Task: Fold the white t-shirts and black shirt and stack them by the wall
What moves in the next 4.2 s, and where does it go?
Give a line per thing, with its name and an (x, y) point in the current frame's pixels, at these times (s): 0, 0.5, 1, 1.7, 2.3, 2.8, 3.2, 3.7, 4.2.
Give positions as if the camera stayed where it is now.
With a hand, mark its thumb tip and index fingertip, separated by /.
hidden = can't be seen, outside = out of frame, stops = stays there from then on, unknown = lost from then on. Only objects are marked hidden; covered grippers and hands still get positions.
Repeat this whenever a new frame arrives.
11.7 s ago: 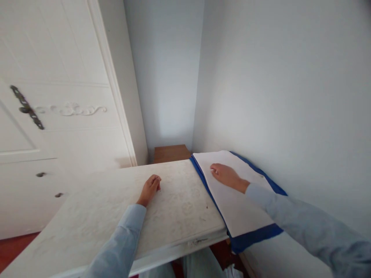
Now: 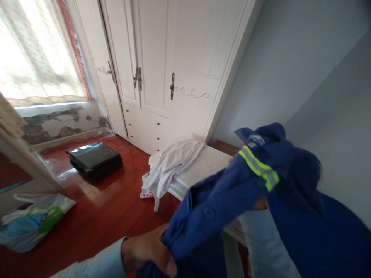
navy work garment with reflective stripe: (232, 193) (170, 151) (173, 160) (190, 155) stops
bright blue work jacket: (328, 239) (328, 239) (328, 239) (328, 239) (347, 231) (308, 206) (319, 211) (316, 222) (337, 231)
left hand: outside/(197, 244) (155, 159)/(163, 151) (161, 159)/(163, 152) (235, 216)/(240, 206) (248, 193)/(245, 194) (234, 176)/(238, 182) (235, 185)/(230, 178) (232, 182)/(228, 178) (228, 179)/(226, 176)

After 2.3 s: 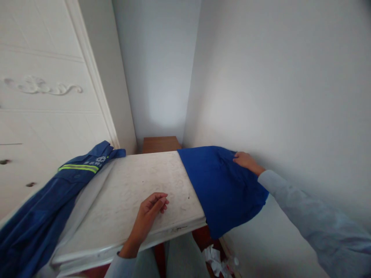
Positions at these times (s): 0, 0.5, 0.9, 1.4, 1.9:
bright blue work jacket: (223, 185) (194, 186) (191, 197) (193, 208) (194, 205)
left hand: (165, 198)/(167, 197) (146, 189)/(157, 188) (154, 196)/(150, 188) (149, 194)/(147, 190) (144, 195)/(144, 189)
right hand: (235, 159)/(234, 160) (161, 276)/(148, 262) (208, 188)/(201, 177) (251, 220)/(240, 213) (211, 178)/(208, 170)

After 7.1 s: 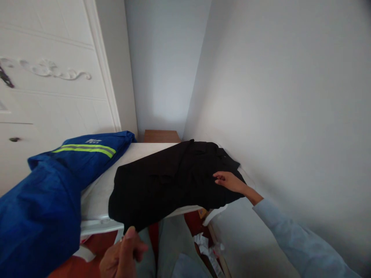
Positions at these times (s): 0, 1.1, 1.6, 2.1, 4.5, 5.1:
black shirt: (174, 179) (174, 182) (177, 180) (177, 177) (35, 199) (35, 199)
right hand: (216, 181)/(213, 176) (202, 136)/(203, 133) (224, 159)/(225, 157) (220, 130)/(223, 132) (103, 147)/(101, 144) (212, 166)/(213, 166)

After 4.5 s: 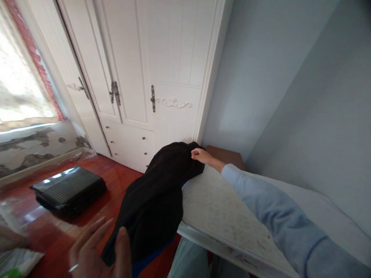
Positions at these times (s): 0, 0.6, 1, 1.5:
left hand: (124, 228)/(110, 220) (244, 259)/(247, 250) (250, 269)/(253, 261) outside/(253, 272)
right hand: (192, 158)/(191, 154) (319, 231)/(321, 231) (315, 236)/(318, 237) (331, 209)/(329, 211)

